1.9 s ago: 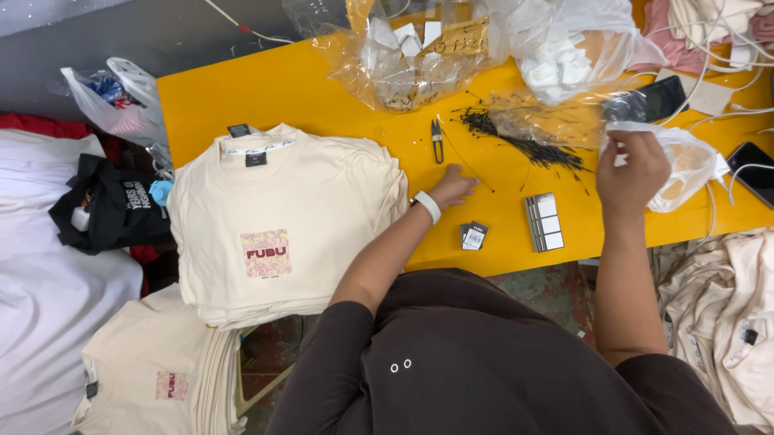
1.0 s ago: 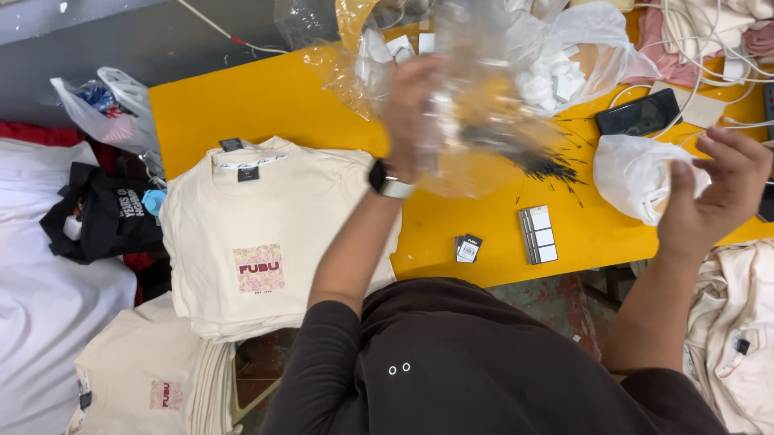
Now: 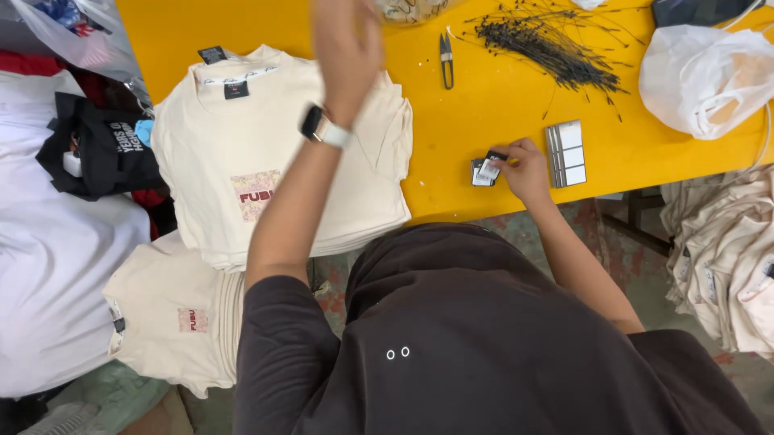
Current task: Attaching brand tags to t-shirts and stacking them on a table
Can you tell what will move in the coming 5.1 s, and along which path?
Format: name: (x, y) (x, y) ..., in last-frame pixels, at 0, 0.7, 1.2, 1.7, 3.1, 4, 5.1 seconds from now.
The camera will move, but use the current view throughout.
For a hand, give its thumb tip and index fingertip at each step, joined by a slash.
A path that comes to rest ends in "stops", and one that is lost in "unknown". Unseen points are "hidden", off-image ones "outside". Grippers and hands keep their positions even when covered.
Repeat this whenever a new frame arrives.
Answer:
small black barcode tag: (491, 167) (501, 175) (524, 144) (457, 133) (218, 184) (214, 193) (252, 153)
long tag with white panels: (570, 153) (574, 160) (520, 171) (453, 160) (224, 209) (190, 190) (247, 164)
thin black tag fastener: hidden hidden hidden (552, 62) (227, 180) (223, 194) (272, 140)
right hand: (490, 164)/(493, 149) (578, 140)/(586, 124) (556, 119)/(553, 114) (542, 56)/(542, 51) (229, 178)/(227, 178) (218, 193)/(207, 184) (255, 101)/(246, 81)

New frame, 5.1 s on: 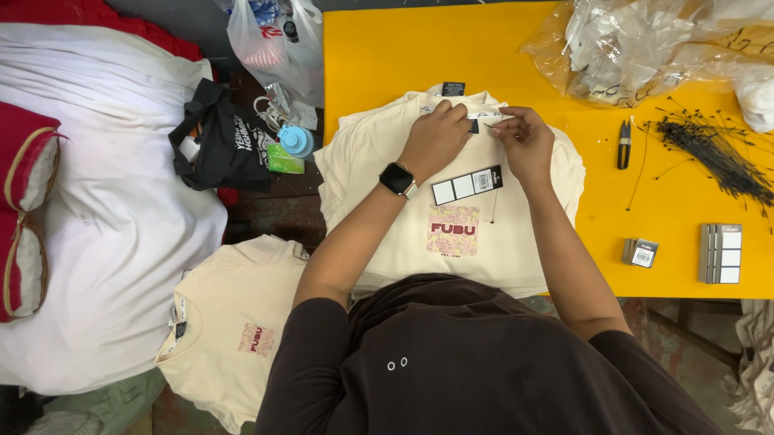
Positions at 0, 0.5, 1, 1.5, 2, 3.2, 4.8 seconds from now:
cream FUBU t-shirt: (453, 199) (453, 199) (453, 199) (453, 199) (453, 199) (453, 199) (448, 228)
small black barcode tag: (486, 180) (486, 180) (484, 167) (488, 161) (476, 140) (471, 160) (467, 224)
long tag with white panels: (464, 186) (464, 186) (466, 183) (471, 174) hidden (462, 182) (456, 238)
thin black tag fastener: (497, 169) (496, 165) (496, 156) (494, 145) (474, 124) (463, 136) hidden
left hand: (467, 135)/(463, 132) (468, 128)/(463, 130) (474, 138)/(475, 141) (509, 189)/(510, 193) (491, 156)/(494, 155) (455, 137)/(459, 140) (303, 300)/(283, 295)
right hand: (494, 130)/(500, 110) (487, 126)/(490, 111) (486, 134)/(488, 114) (477, 129)/(479, 110) (453, 102)/(449, 96) (458, 128)/(463, 135) (653, 202)/(674, 178)

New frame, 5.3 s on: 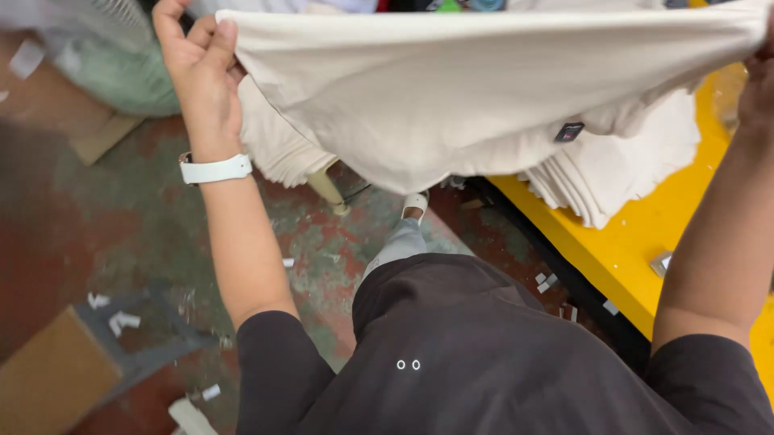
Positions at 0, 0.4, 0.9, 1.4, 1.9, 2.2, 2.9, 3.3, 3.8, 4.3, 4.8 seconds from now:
cream FUBU t-shirt: (472, 85) (373, 93) (381, 241) (322, 96) (315, 65) (328, 78) stops
small black barcode tag: (684, 269) (684, 269) (684, 269) (684, 269) (684, 269) (684, 269) (684, 269) (684, 269) (701, 263) (686, 273) (703, 266)
left hand: (227, 18)/(192, 5) (135, 191)/(121, 181) (223, 286)/(217, 277) (129, 100)/(135, 104) (230, 153)/(233, 148) (347, 166)/(344, 160) (577, 137)/(586, 140) (670, 209)/(671, 213) (703, 253)/(698, 254) (681, 258)/(676, 258) (686, 255)/(680, 253)

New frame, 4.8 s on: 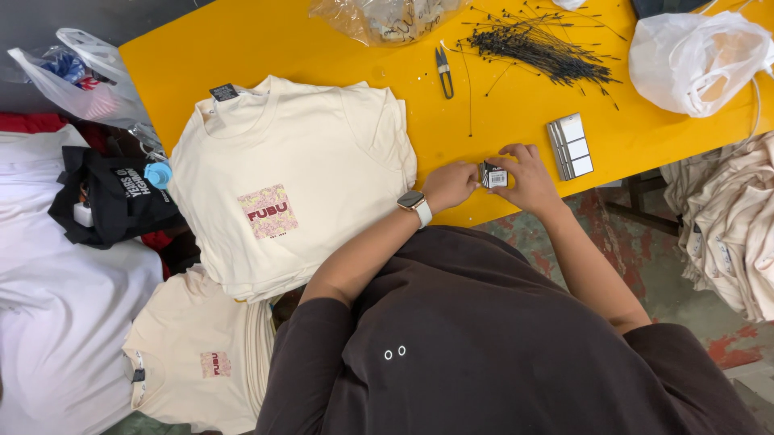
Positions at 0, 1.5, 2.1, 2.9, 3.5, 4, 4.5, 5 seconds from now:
small black barcode tag: (496, 176) (421, 144) (437, 176) (310, 209) (217, 226) (219, 212) (237, 171) (252, 137)
long tag with white panels: (573, 146) (420, 159) (425, 191) (314, 226) (230, 243) (228, 221) (207, 175) (249, 163)
thin black tag fastener: (498, 77) (486, 96) (473, 106) (340, 106) (264, 207) (245, 189) (287, 184) (259, 97)
left hand: (478, 184)/(475, 182) (416, 138)/(403, 118) (437, 180)/(436, 169) (300, 217)/(289, 205) (196, 232)/(187, 223) (192, 216)/(190, 208) (216, 197)/(224, 198) (230, 142)/(215, 126)
right hand: (491, 190)/(489, 162) (472, 135)/(466, 126) (426, 165)/(434, 163) (331, 103)/(332, 99) (215, 219)/(217, 223) (214, 201)/(216, 206) (255, 174)/(247, 167) (222, 59)/(231, 57)

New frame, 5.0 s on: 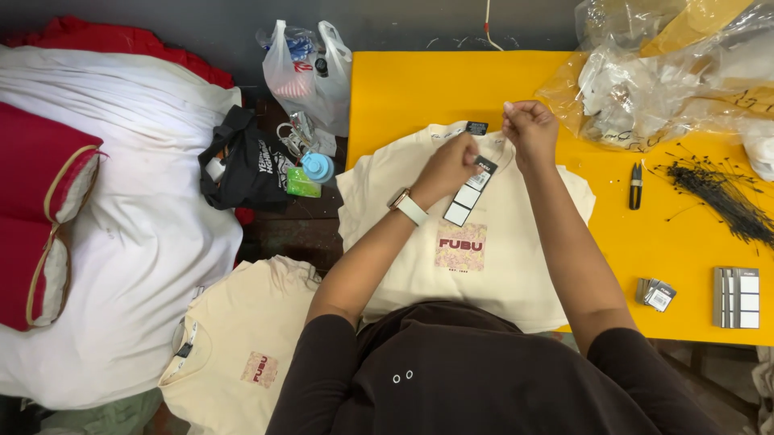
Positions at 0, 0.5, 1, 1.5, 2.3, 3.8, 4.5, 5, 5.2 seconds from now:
small black barcode tag: (481, 173) (503, 182) (505, 188) (502, 182) (497, 169) (467, 167) (476, 168) stops
long tag with white panels: (468, 195) (484, 196) (487, 202) (485, 198) hidden (466, 189) stops
thin black tag fastener: (498, 143) (508, 172) (514, 182) (514, 182) (502, 156) (464, 143) hidden hidden hidden
left hand: (479, 172)/(475, 153) (475, 131)/(474, 130) (474, 132)/(474, 131) (475, 136)/(477, 134) (517, 198)/(520, 193) (464, 145)/(463, 143) (443, 148)/(442, 144) (331, 248)/(331, 248) (341, 266)/(343, 268)
right hand: (506, 104)/(511, 105) (500, 136)/(507, 117) (500, 137)/(506, 122) (486, 141)/(487, 120) (476, 148)/(480, 121) (470, 128)/(467, 135) (479, 138)/(487, 115) (576, 288)/(581, 289) (604, 282)/(612, 286)

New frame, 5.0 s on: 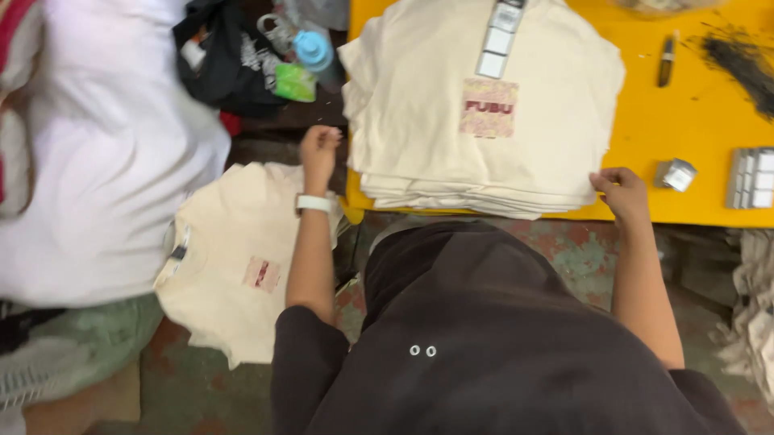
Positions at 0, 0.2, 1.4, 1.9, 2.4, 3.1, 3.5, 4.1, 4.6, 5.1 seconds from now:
cream FUBU t-shirt: (486, 97) (485, 97) (379, 312) (426, 363) (234, 304) (247, 251) stops
small black barcode tag: (680, 175) (680, 175) (680, 175) (680, 175) (680, 175) (680, 175) (680, 175) (673, 167) (673, 161) (679, 158)
left hand: (334, 130)/(334, 131) (348, 144)/(349, 148) outside outside outside (307, 322)/(306, 316) (410, 207)/(411, 195) (645, 204)/(643, 200) (677, 159)/(663, 159) (684, 158)/(672, 159)
right hand: (596, 171)/(599, 173) (629, 158)/(637, 161) unknown

